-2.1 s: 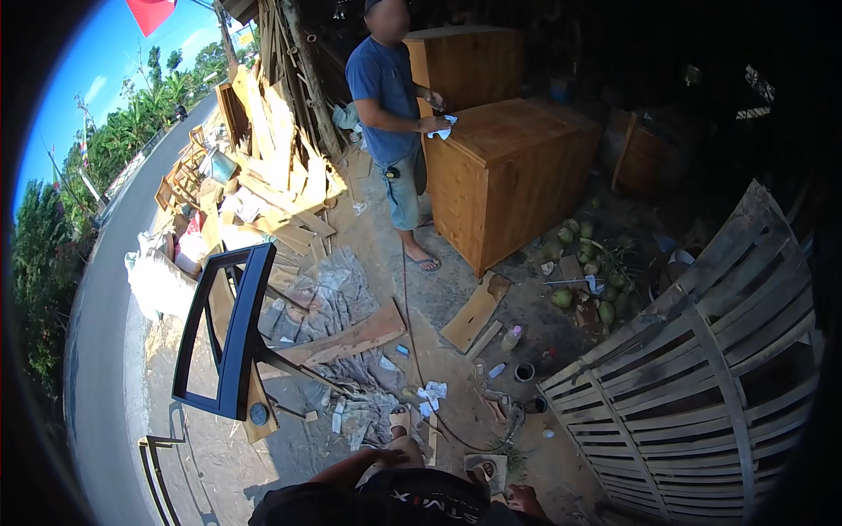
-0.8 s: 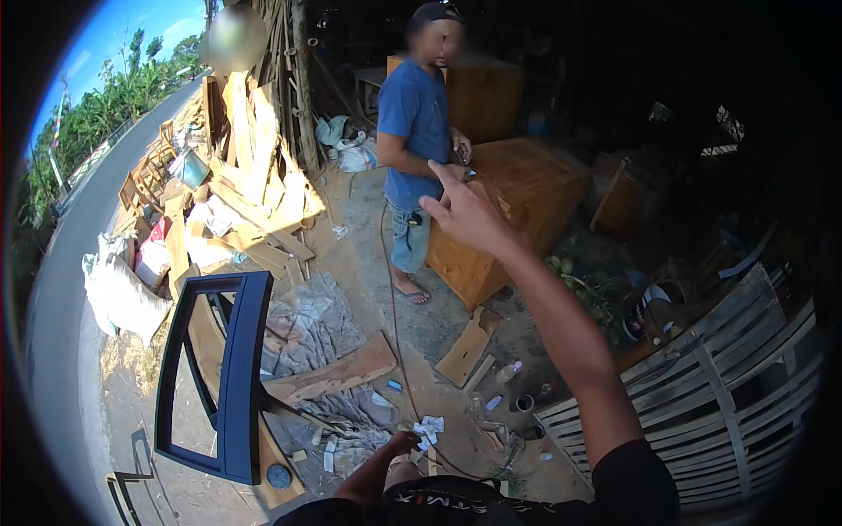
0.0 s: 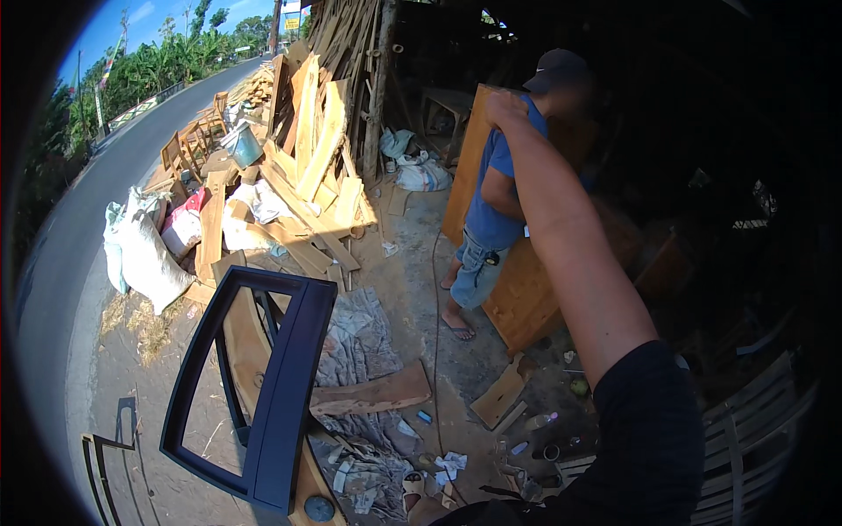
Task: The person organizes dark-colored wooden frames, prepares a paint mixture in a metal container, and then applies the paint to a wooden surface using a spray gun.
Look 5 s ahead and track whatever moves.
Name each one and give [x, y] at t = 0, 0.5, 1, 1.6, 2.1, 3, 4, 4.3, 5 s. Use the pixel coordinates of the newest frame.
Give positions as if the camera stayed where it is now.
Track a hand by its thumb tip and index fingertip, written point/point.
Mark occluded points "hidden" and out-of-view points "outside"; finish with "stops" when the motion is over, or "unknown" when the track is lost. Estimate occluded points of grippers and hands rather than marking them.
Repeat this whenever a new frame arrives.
left hand: [403, 487]/[397, 490] [406, 476]/[400, 477] [410, 477]/[404, 478] [407, 481]/[403, 481] [412, 514]/[408, 511] [525, 126]/[510, 90] [515, 114]/[506, 100] [541, 130]/[533, 108] outside
right hand: [500, 123]/[495, 108] [500, 118]/[496, 104] [483, 113]/[483, 103] [478, 109]/[478, 101] [433, 318]/[434, 315] [558, 524]/outside [553, 524]/outside outside [511, 523]/[518, 525]

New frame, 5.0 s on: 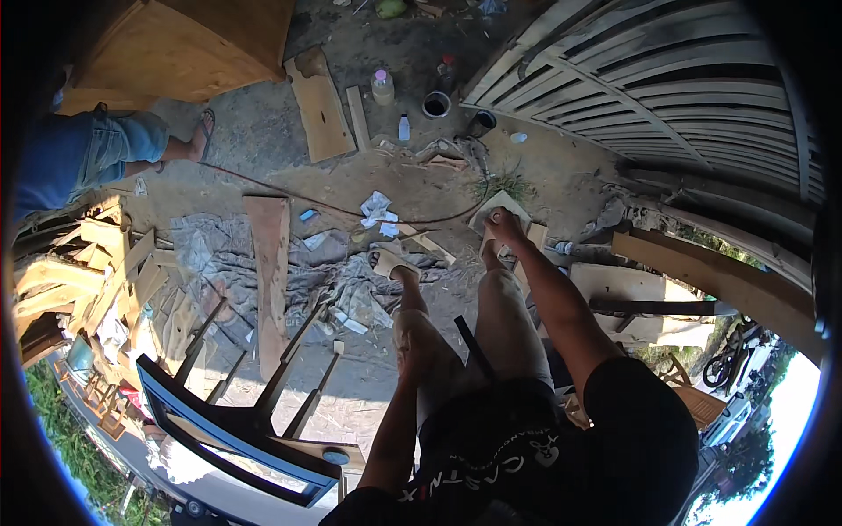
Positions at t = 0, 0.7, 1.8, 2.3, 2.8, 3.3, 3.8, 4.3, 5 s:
metal spray gun with hose: [476, 158] [465, 143] [465, 140] [464, 142] [466, 144] [472, 146] stops
small white plastic bottle: [404, 128] [404, 128] [404, 128] [404, 128] [404, 128] [404, 128] [418, 147] [434, 154] [402, 118]
small black bottle cap: [404, 116] [404, 116] [404, 116] [404, 116] [404, 116] [404, 116] [403, 141] [424, 148] [374, 125]
left hand: [429, 350]/[407, 335] [449, 344]/[418, 330] [445, 327]/[432, 321] [444, 325]/[432, 321] [437, 317]/[426, 314] [402, 252]/[393, 248] [411, 147]/[416, 136] [427, 154]/[425, 146] [370, 134]/[375, 127]
right hand: [482, 220]/[495, 208] [470, 153]/[474, 145] [472, 151]/[474, 145] [470, 152]/[472, 143] [472, 154]/[479, 140] [390, 136]/[405, 127] [414, 158]/[412, 141] [430, 165]/[431, 147] [410, 123]/[408, 115]

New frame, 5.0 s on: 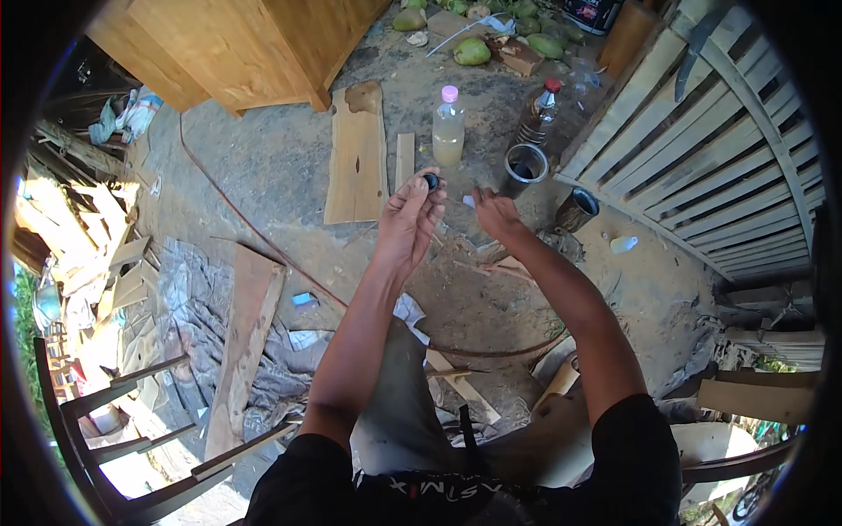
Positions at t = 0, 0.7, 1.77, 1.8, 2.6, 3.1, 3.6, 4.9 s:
small white bottle with yellowish liquid: [624, 245] [624, 245] [619, 242] [619, 243] [626, 281] [611, 271] [614, 266] [623, 289]
small black bottle cap: [430, 181] hidden [505, 259] [514, 259] [577, 277] [577, 272] [579, 269] [558, 188]
left hand: [420, 181]/[431, 174] [360, 309]/[369, 298] [526, 270]/[532, 253] [536, 270]/[542, 252] [587, 286]/[593, 249] [586, 282]/[591, 242] [588, 278]/[590, 237] [572, 197]/[587, 179]
right hand: [480, 210]/[479, 198] [603, 358]/[603, 349] [609, 246]/[628, 242] [609, 245]/[627, 241] [621, 294]/[634, 266] [617, 285]/[622, 255] [622, 281]/[625, 251] [613, 301]/[626, 278]

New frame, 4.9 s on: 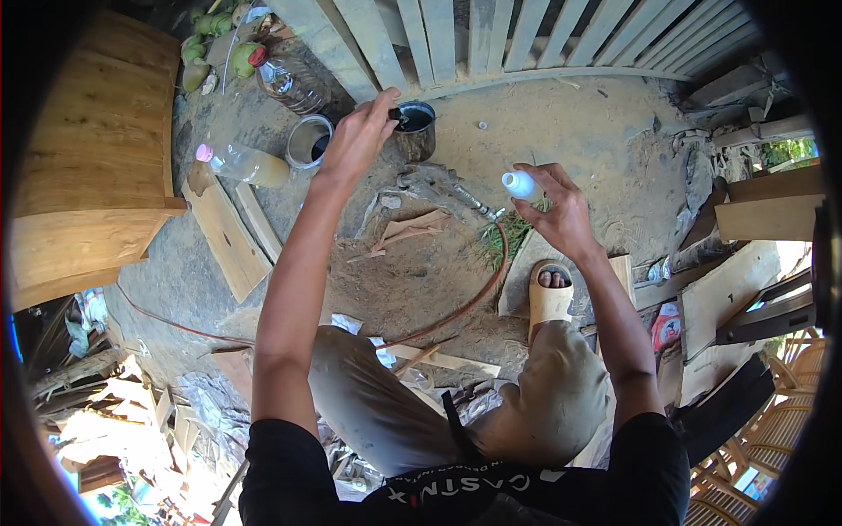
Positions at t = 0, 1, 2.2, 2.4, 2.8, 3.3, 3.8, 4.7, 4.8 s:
small white bottle with yellowish liquid: [522, 185] [465, 156] [436, 163] [440, 161] [472, 168] [480, 133] [481, 123] stops
small black bottle cap: [396, 114] [429, 177] [402, 182] [401, 177] [392, 123] [399, 111] [450, 132] stops
left hand: [393, 124]/[392, 93] [432, 192]/[407, 144] [408, 199]/[379, 153] [403, 192]/[375, 148] [394, 133]/[376, 102] [400, 119]/[395, 87] [451, 145]/[433, 107] [453, 138]/[434, 103] [453, 138]/[434, 102]
right hand: [523, 203]/[520, 167] [487, 167]/[465, 132] [469, 169]/[432, 138] [459, 177]/[435, 140] [479, 187]/[470, 151] [487, 150]/[484, 118] [500, 139]/[484, 105] [505, 131]/[485, 99] [504, 132]/[485, 99]

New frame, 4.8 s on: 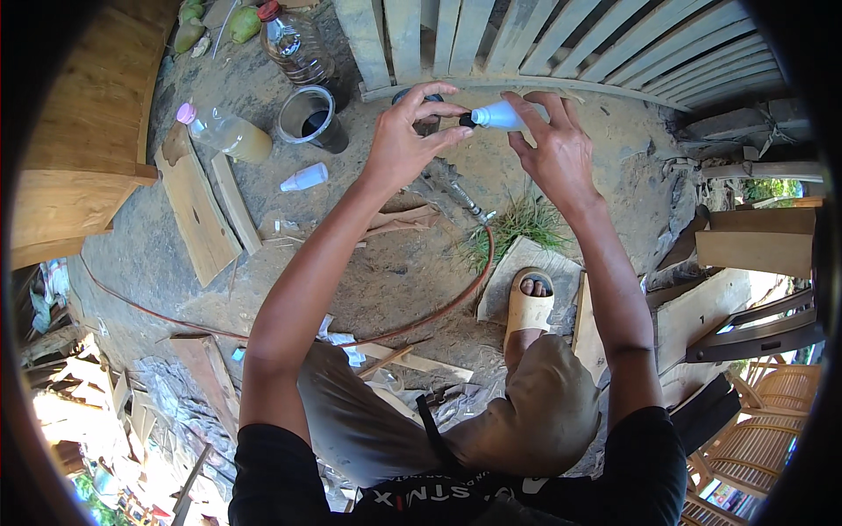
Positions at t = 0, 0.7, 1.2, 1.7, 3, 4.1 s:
small white bottle with yellowish liquid: [500, 116] [500, 125] [485, 131] [471, 129] [470, 136] [438, 162]
small black bottle cap: [467, 120] [425, 92] [434, 102] [444, 114] [475, 123] [458, 137]
paint-stained metal cup: [422, 112] [422, 112] [422, 112] [422, 112] [416, 116] [233, 413]
left hand: [468, 131]/[453, 91] [428, 102]/[423, 66] [399, 94]/[424, 77] [445, 121]/[452, 87] [442, 134]/[400, 109] [261, 412]/[231, 395]
right hand: [520, 135]/[509, 98] [503, 145]/[505, 110] [494, 151]/[495, 117] [471, 149]/[472, 116] [477, 152]/[488, 121] [238, 279]/[236, 270]

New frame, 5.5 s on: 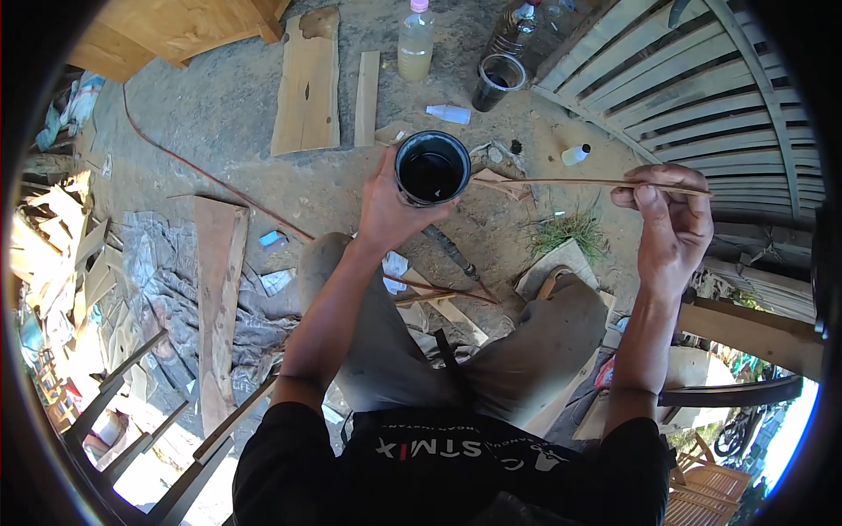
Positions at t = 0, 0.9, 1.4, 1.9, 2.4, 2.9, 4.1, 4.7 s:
paint-stained metal cup: [432, 170] [428, 158] [429, 160] [431, 156] [415, 160] [350, 184] [262, 160] [385, 371]
thin wooden stirring stick: [592, 183] [458, 131] [461, 147] [526, 150] [573, 94] [533, 89] hidden hidden
left hand: [452, 201]/[422, 150] [442, 190]/[408, 139] [442, 190]/[411, 140] [445, 183]/[416, 139] [441, 189]/[415, 146] [390, 208]/[366, 178] [488, 212]/[314, 56] [516, 373]/[405, 308]
right hand: [648, 187]/[653, 172] [458, 140]/[448, 132] [458, 151]/[446, 142] [563, 144]/[560, 135] [601, 103]/[594, 99] [523, 88]/[527, 95] [644, 447]/[631, 445] [617, 401]/[611, 401]

